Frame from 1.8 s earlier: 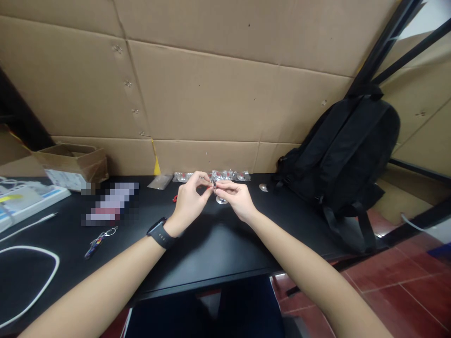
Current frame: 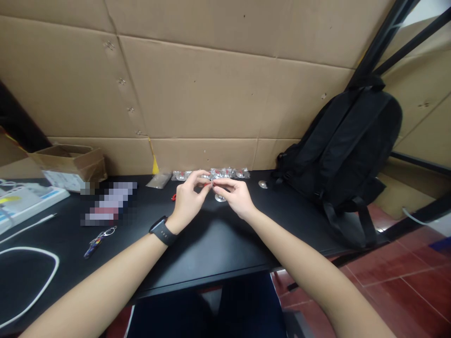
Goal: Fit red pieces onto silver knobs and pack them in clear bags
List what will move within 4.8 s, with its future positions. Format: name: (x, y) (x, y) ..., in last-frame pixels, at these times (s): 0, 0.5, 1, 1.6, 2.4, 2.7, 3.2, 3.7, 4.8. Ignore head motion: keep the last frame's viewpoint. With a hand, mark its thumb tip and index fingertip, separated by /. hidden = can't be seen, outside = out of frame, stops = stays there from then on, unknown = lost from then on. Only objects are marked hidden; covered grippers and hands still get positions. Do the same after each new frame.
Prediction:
silver knob with red piece: (220, 198) (220, 198) (220, 198) (220, 198) (220, 198) (220, 198) (220, 197) (222, 197) (229, 182)
silver knob: (213, 183) (213, 183) (213, 183) (215, 186) (216, 193) (210, 196) (210, 201) (209, 202) (208, 181)
small red piece: (211, 184) (211, 184) (212, 183) (213, 187) (216, 191) (210, 190) (207, 198) (208, 199) (200, 179)
left hand: (210, 185)/(210, 175) (214, 184)/(214, 184) (215, 186)/(211, 180) (212, 189)/(217, 187) (215, 192)/(215, 193) (210, 191)/(210, 194) (208, 198)/(209, 200) (207, 200)/(207, 203) (204, 179)/(205, 182)
right hand: (214, 190)/(213, 182) (215, 189)/(214, 180) (215, 188)/(215, 180) (216, 187)/(216, 187) (218, 188)/(216, 190) (236, 183)/(230, 182) (221, 197)/(220, 196) (225, 195)/(223, 196) (233, 178)/(233, 181)

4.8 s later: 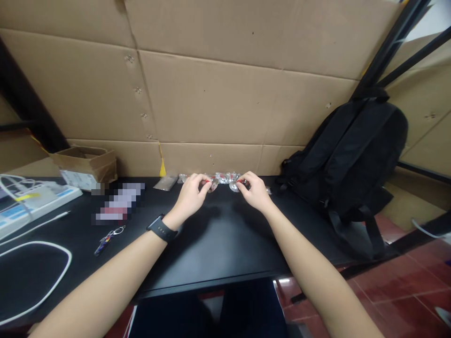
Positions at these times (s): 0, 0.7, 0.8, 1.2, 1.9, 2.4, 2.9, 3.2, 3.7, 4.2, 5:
silver knob with red piece: (235, 186) (223, 187) (221, 189) (220, 190) (223, 187) (223, 188) (224, 187) (226, 185) (240, 176) (238, 184) (229, 200)
silver knob: (214, 185) (219, 188) (219, 189) (219, 190) (224, 188) (224, 189) (224, 188) (227, 186) (239, 177) (236, 185) (227, 201)
small red piece: (206, 182) (215, 190) (217, 191) (217, 192) (220, 191) (220, 192) (220, 191) (223, 189) (236, 180) (233, 188) (229, 199)
small clear plastic bag: (166, 183) (166, 183) (166, 183) (166, 183) (166, 183) (166, 183) (155, 176) (146, 158) (223, 198) (227, 200) (218, 192)
left hand: (210, 183)/(211, 186) (219, 187)/(218, 190) (219, 188)/(219, 191) (220, 190)/(220, 191) (163, 170)/(162, 166) (159, 173)/(157, 173) (153, 176)/(151, 171) (143, 159)/(140, 155) (220, 203)/(226, 205) (222, 210)/(229, 210) (221, 208)/(227, 199)
right hand: (239, 183)/(238, 185) (228, 186)/(227, 188) (225, 188)/(224, 189) (223, 189)/(221, 181) (224, 194)/(224, 182) (224, 194)/(224, 183) (224, 193)/(224, 183) (227, 191)/(227, 181) (237, 182)/(238, 173) (237, 191)/(237, 179) (225, 207)/(227, 202)

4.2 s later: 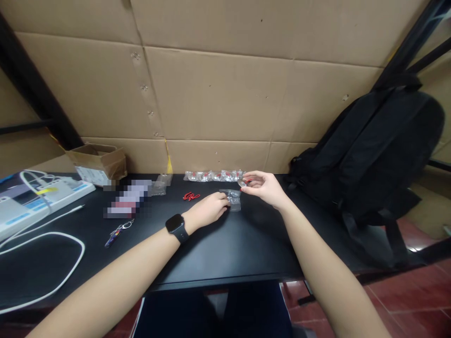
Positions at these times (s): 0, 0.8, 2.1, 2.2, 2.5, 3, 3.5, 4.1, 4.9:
silver knob with red piece: (243, 182) (234, 199) (222, 196) (222, 195) (225, 195) (224, 194) (228, 194) stops
silver knob: (242, 183) (233, 200) (222, 197) (222, 196) (224, 196) (222, 195) (226, 195) stops
small red piece: (238, 186) (234, 197) (225, 196) stops
small clear plastic bag: (232, 199) (223, 190) (222, 188) (222, 188) (222, 187) (219, 192) (223, 197) (226, 200) (229, 201)
left hand: (227, 208)/(235, 209) (227, 206)/(233, 197) (222, 221)/(225, 213) (225, 226)/(227, 211) (228, 227)/(232, 210) (230, 233)/(235, 217) (230, 248)/(242, 227) unknown
right hand: (242, 190)/(243, 177) (230, 205)/(233, 201) (228, 201)/(226, 202) (228, 201)/(226, 202) (228, 201)/(230, 201) (228, 199)/(232, 198) (228, 198)/(231, 194) (229, 202)/(232, 195) (240, 201)/(235, 193)

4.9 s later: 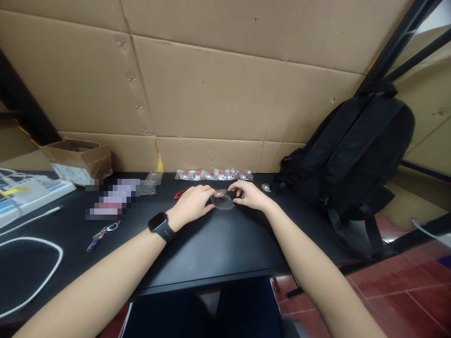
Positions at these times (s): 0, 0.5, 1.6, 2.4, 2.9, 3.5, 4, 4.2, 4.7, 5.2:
silver knob with red piece: (221, 196) (219, 197) (220, 201) (222, 185) (243, 171) (244, 174) (246, 174) stops
silver knob: (219, 197) (218, 198) (219, 202) (220, 187) (241, 172) (243, 175) (245, 175) stops
small red piece: (219, 194) (219, 195) (219, 200) (223, 187) (244, 168) (243, 172) hidden hidden hidden hidden
small clear plastic bag: (222, 200) (219, 195) (220, 201) (221, 184) (242, 171) (244, 174) stops
spare clear plastic bags: (150, 183) (150, 183) (150, 183) (150, 183) (150, 183) (150, 183) (150, 183) (152, 186) (157, 174) (156, 175)
left hand: (213, 205)/(215, 198) (210, 198)/(212, 204) (214, 206)/(217, 202) (215, 193)/(213, 200) (213, 201)/(214, 205) (214, 202)/(214, 207) (150, 175)/(150, 168) (158, 174)/(148, 175) (157, 166)/(155, 164) (161, 163)/(160, 159)
right hand: (233, 200)/(228, 192) (226, 196)/(227, 198) (226, 205)/(222, 202) (226, 190)/(228, 192) (241, 174)/(244, 175) (242, 178)/(246, 170) (247, 179)/(249, 174) (254, 179)/(256, 175) (259, 179)/(260, 175) (265, 187)/(261, 177)

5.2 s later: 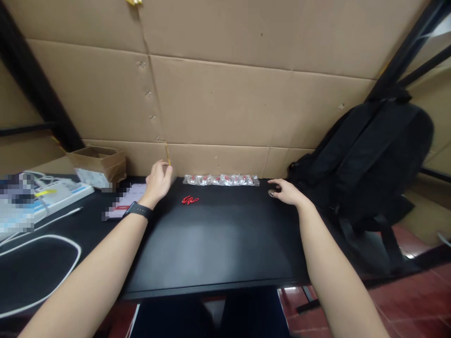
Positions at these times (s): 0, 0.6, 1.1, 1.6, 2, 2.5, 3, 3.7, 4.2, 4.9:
silver knob: (272, 192) (273, 193) (273, 191) (229, 190) (224, 192) (220, 191) (220, 191) (226, 197) (228, 205) (230, 213)
small red piece: hidden hidden (187, 199) (218, 193) (220, 193) (218, 191) (220, 192) (224, 198) (228, 204) (229, 206)
left hand: (170, 169)/(169, 165) (189, 196)/(189, 196) (190, 190)/(189, 192) (219, 192)/(221, 193) (223, 193)/(224, 194) (219, 193)/(220, 194) (219, 192)/(220, 193) (223, 196)/(225, 196) (225, 203)/(228, 203) (229, 209)/(230, 207)
right hand: (272, 193)/(268, 183) (274, 197)/(268, 190) (272, 194)/(269, 187) (235, 192)/(232, 182) (230, 197)/(228, 184) (223, 200)/(224, 189) (222, 198)/(224, 192) (228, 196)/(226, 199) (231, 205)/(232, 207) (233, 204)/(233, 207)

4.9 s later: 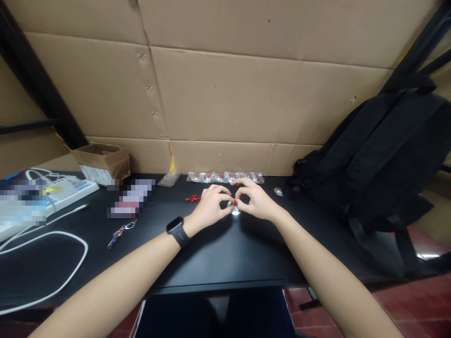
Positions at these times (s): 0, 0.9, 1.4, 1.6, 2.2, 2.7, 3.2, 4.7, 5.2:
silver knob: (235, 210) (238, 198) stops
small red piece: (235, 204) (241, 195) (240, 197) (241, 196) (240, 195) (240, 195) (240, 195) hidden hidden
small red piece: hidden (191, 197) (191, 197) (190, 196) (194, 185) (211, 191) (221, 196) (227, 188) (224, 186)
silver knob: (278, 192) (278, 192) (278, 192) (278, 192) (276, 191) (275, 191) (263, 191) (226, 186) (221, 185)
left hand: (234, 207)/(235, 205) (189, 196)/(189, 196) (187, 200)/(186, 199) (184, 198)/(186, 197) (194, 186)/(194, 187) (211, 191)/(213, 191) (224, 198)/(225, 196) (225, 190)/(227, 192) (227, 188)/(227, 190)
right hand: (238, 201)/(238, 204) (243, 194)/(244, 197) (243, 195)/(244, 198) (243, 195)/(244, 197) (267, 192)/(262, 184) (275, 194)/(272, 188) (261, 192)/(259, 186) (229, 195)/(230, 186) (230, 191)/(224, 187)

